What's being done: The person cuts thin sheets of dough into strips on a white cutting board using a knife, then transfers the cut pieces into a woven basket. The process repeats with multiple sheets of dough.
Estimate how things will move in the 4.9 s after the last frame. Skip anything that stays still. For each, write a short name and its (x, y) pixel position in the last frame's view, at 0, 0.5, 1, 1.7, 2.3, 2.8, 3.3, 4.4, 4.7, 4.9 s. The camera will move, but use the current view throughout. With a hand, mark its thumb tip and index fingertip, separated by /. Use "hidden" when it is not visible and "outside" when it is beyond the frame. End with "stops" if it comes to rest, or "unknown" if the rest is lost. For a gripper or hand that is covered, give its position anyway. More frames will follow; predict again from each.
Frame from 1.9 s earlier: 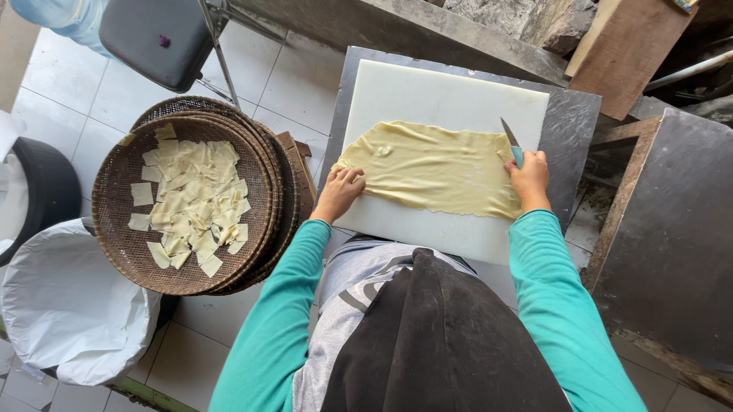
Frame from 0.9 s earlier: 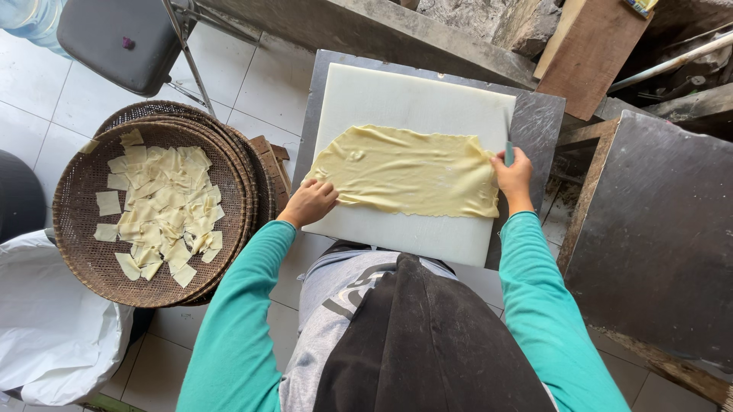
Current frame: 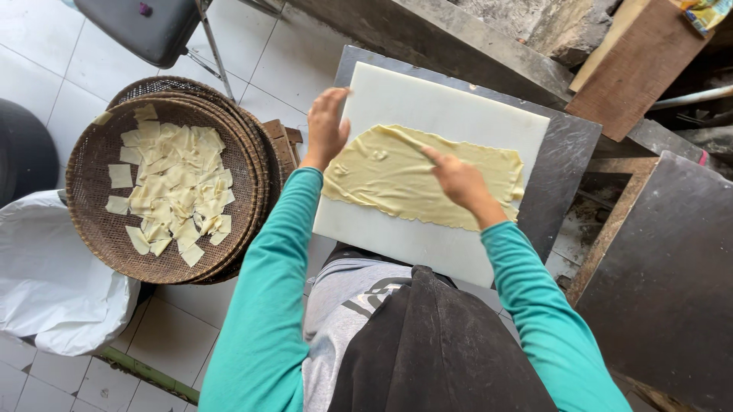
knife with teal handle: (424, 150) (372, 144) (547, 197) (377, 163) (477, 193) (360, 175) (540, 229) (380, 230) (410, 147) (396, 214)
left hand: (347, 124)/(348, 95) (356, 164)/(378, 126) (357, 163)/(380, 126) (342, 178)/(365, 137) (341, 183)/(359, 133) (336, 189)/(355, 144) (330, 191)/(347, 143) (377, 160)/(378, 133) (394, 164)/(397, 138) (397, 163)/(401, 136)
right hand: (436, 168)/(429, 149) (403, 156)/(374, 144) (568, 214)/(541, 192) (404, 176)/(378, 164) (500, 218)/(478, 196) (385, 188)/(361, 176) (549, 251)/(537, 226) (368, 249)/(380, 227) (400, 170)/(409, 150) (383, 243)/(396, 219)

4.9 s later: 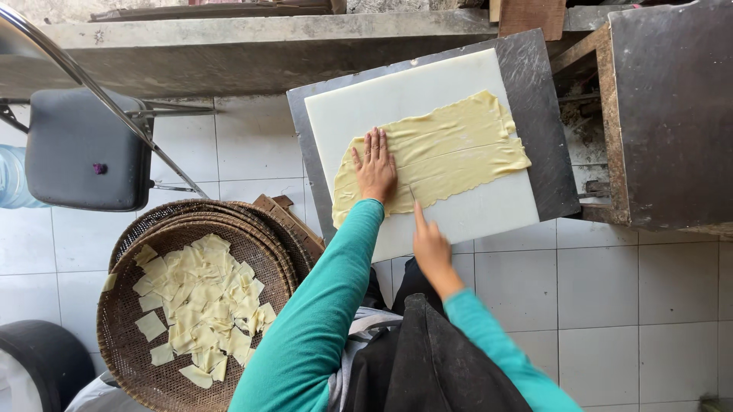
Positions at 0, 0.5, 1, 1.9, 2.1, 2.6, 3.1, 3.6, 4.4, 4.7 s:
knife with teal handle: (415, 199) (421, 113) (470, 176) (479, 92) (482, 104) (571, 112) (679, 121) hidden hidden hidden
thin yellow dough sheet: (431, 157) (431, 157) (431, 157) (431, 157) (431, 157) (431, 157) (431, 150) (391, 208) hidden hidden
white cutting board: (421, 157) (421, 157) (421, 157) (421, 157) (421, 157) (421, 157) (432, 144) (400, 211) (262, 293) (281, 278)
left hand: (390, 155)/(380, 130) (422, 147)/(410, 122) (435, 143)/(423, 118) (476, 125)/(463, 99) (477, 124)/(465, 99) (453, 131)/(438, 110) (355, 215)/(343, 226) (332, 302)/(339, 301) (289, 385)/(296, 384) (294, 374)/(308, 366)
right hand: (418, 230)/(418, 201) (429, 139)/(426, 118) (474, 202)/(476, 176) (490, 115)/(488, 91) (490, 132)/(490, 106) (624, 169)/(640, 143) (536, 158)/(544, 154) (495, 164)/(500, 173) (270, 190)/(293, 185) (320, 188)/(338, 179)

